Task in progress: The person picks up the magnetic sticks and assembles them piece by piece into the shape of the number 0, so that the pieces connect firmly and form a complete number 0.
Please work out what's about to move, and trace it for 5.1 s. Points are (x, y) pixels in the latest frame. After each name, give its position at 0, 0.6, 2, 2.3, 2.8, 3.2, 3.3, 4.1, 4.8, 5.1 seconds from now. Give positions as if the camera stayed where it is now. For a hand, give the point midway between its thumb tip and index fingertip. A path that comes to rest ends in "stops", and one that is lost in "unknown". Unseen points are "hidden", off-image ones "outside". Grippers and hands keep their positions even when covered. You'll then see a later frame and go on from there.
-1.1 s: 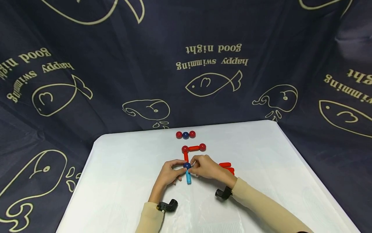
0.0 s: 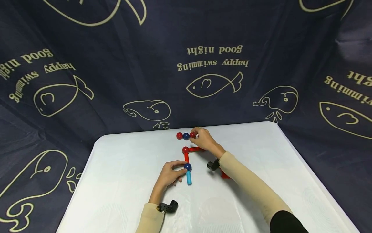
red magnetic ball: (193, 135) (193, 134) (200, 137) (198, 144) (197, 157) (195, 166) (194, 170) (190, 183) stops
left hand: (188, 167) (187, 167) (187, 163) (186, 162) (187, 162) (187, 162) (187, 162) (187, 162) (185, 170) (190, 177)
right hand: (191, 136) (192, 133) (201, 137) (198, 145) (197, 158) (195, 168) (195, 171) (190, 184) (191, 183) (199, 176)

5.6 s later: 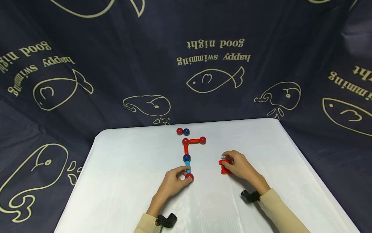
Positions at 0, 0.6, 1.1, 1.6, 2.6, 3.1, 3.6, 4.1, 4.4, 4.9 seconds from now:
red magnetic stick: (224, 162) (223, 159) (216, 157) (205, 169) (198, 177) stops
right hand: (223, 161) (224, 160) (216, 158) (205, 170) (199, 178) (199, 178) (194, 163) (190, 138) (189, 133) (187, 132)

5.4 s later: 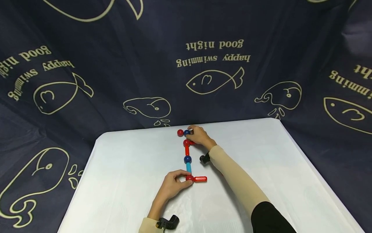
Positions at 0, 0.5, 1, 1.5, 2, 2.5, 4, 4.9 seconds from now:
dark blue magnetic ball: (187, 133) (188, 133) (191, 133) (197, 132) (202, 134) (206, 144) (211, 178) (211, 178)
right hand: (188, 132) (189, 132) (192, 132) (198, 131) (203, 134) (207, 145) (212, 179) (220, 166)

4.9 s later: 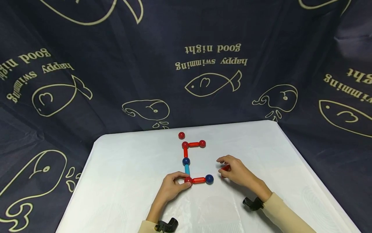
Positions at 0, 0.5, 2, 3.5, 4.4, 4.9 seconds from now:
red magnetic stick: (226, 168) (225, 169) (217, 160) (208, 167) (207, 169) (207, 170)
right hand: (219, 167) (224, 168) (216, 159) (208, 164) (209, 167) (210, 166)

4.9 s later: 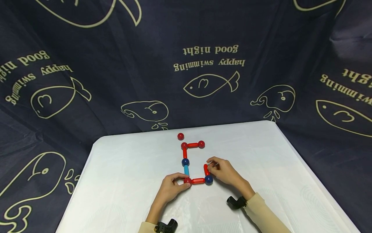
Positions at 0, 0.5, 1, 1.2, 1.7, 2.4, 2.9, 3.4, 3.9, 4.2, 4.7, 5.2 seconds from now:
red magnetic ball: (180, 137) (180, 137) (180, 137) (180, 137) (180, 137) (181, 136) (182, 136) (194, 142) (201, 155) (202, 157) stops
left hand: (190, 182) (190, 182) (185, 171) (181, 160) (179, 142) (181, 136) (182, 135) (195, 141) (202, 155) (203, 157) stops
right hand: (209, 167) (209, 176) (208, 181) stops

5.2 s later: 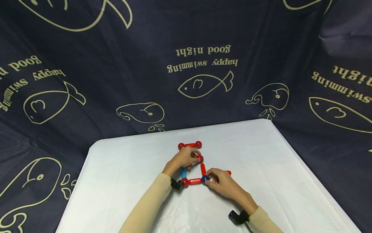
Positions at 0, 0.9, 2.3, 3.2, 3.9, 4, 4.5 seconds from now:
red magnetic stick: (229, 173) hidden (221, 169) (207, 155) (200, 151) stops
left hand: (201, 159) (195, 155) (184, 183) stops
right hand: (205, 181) (211, 176) (220, 170) (207, 157) (201, 149) stops

